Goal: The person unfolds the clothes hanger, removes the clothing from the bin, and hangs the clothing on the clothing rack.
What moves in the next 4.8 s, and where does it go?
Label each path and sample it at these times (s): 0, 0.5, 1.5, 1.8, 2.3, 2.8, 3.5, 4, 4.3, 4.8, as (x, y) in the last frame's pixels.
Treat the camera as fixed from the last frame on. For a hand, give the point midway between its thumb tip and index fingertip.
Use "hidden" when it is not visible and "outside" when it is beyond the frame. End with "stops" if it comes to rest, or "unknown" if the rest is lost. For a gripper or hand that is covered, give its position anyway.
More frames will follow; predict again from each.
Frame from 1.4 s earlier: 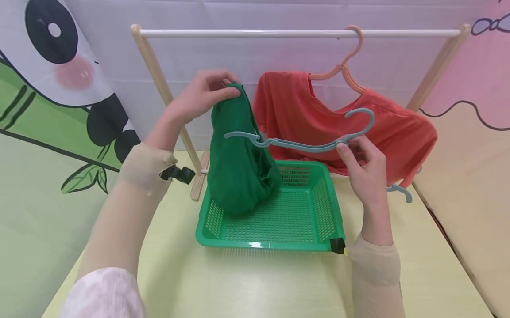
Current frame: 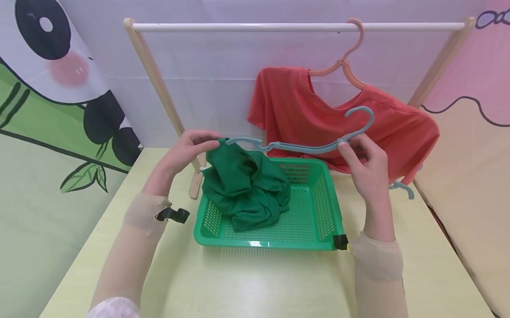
blue plastic clothes hanger: (339, 142) (330, 143) (325, 144) (313, 143) (302, 145) (302, 144) (299, 142) (295, 144) (292, 145) (289, 146)
left hand: (216, 141) (213, 145) (228, 150) (236, 157) (247, 153) (249, 152) (258, 155) (268, 150) (271, 153) (262, 159)
right hand: (333, 143) (321, 145) (315, 146) (306, 147) (297, 150) (294, 148) (292, 146) unknown

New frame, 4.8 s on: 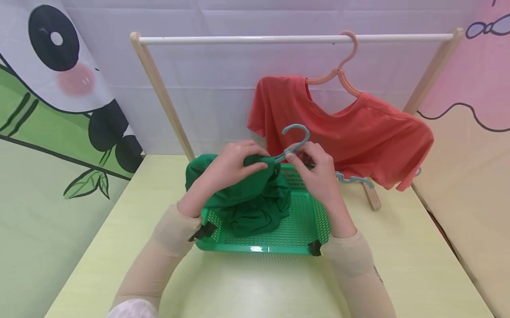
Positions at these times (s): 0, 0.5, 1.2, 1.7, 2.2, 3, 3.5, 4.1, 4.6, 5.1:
blue plastic clothes hanger: (288, 151) (286, 151) (281, 151) (278, 152) (273, 143) (265, 118) (262, 98) (251, 76) (245, 65) (213, 95)
green T-shirt: (245, 193) (245, 192) (244, 192) (246, 194) (245, 189) (238, 177) (238, 167) (236, 158) (237, 153) (234, 166)
left hand: (261, 164) (263, 162) (265, 160) (265, 160) (258, 149) (249, 125) (247, 106) (240, 86) (232, 75) (203, 102)
right hand: (281, 155) (279, 155) (273, 155) (271, 155) (284, 147) (260, 164) (260, 171) (264, 175) (268, 171) (289, 165)

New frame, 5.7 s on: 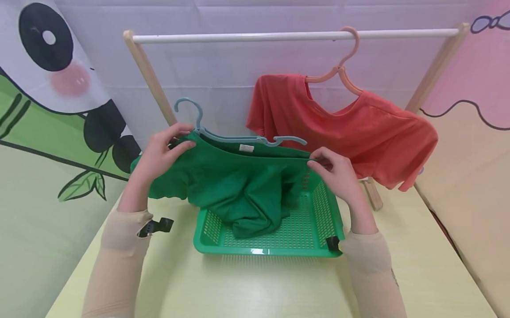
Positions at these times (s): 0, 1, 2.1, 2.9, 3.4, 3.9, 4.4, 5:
blue plastic clothes hanger: (198, 131) (198, 141) (225, 141) (238, 141) (244, 137) (250, 138) (252, 140) (255, 140)
green T-shirt: (235, 181) (237, 187) (245, 190) (249, 192) (250, 191) (252, 191) stops
left hand: (189, 136) (188, 146) (212, 147) (223, 148) (230, 144) (235, 146) stops
right hand: (302, 162) (307, 161) (287, 143) (271, 153) (268, 152) (266, 154) (267, 156) (271, 156)

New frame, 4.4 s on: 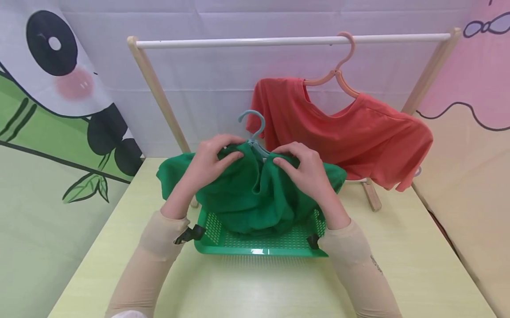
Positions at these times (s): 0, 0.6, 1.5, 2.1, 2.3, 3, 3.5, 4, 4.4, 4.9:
blue plastic clothes hanger: (252, 141) (255, 141) (277, 137) (277, 137) (274, 135) (272, 135) (273, 134) (271, 136) (275, 134) (276, 135)
green T-shirt: (254, 191) (256, 191) (263, 194) (263, 195) (263, 194) (263, 193) stops
left hand: (237, 149) (235, 151) (217, 151) (221, 153) (218, 153) (217, 151) (218, 151) (218, 152) (200, 136) (166, 110)
right hand: (267, 157) (270, 157) (290, 154) (291, 154) (295, 155) (300, 157) stops

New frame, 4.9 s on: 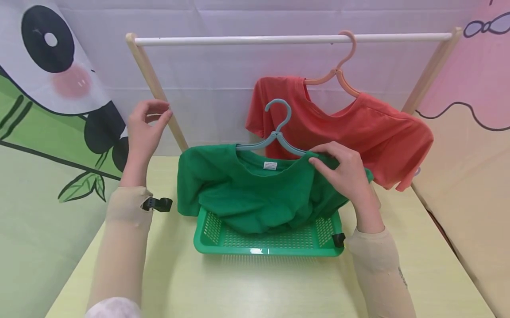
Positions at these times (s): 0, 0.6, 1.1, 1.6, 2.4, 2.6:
blue plastic clothes hanger: (277, 134) (275, 137) (275, 136) (276, 133) (273, 106) (277, 90)
green T-shirt: (265, 190) (265, 192) (266, 190) (265, 188) (266, 174) (271, 163)
left hand: (165, 108) (153, 96) (159, 101) (164, 110) stops
right hand: (303, 157) (301, 159) (301, 159) (302, 154) (301, 129) (304, 115)

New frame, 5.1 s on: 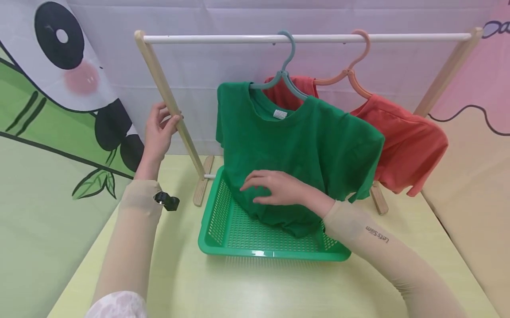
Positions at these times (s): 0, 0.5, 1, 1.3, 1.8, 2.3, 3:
green T-shirt: (289, 156) (290, 157) (290, 156) (292, 154) (293, 150) (294, 146) (296, 131)
right hand: (241, 196) (257, 220) (265, 215) (266, 208) (265, 190) (268, 162) (274, 129)

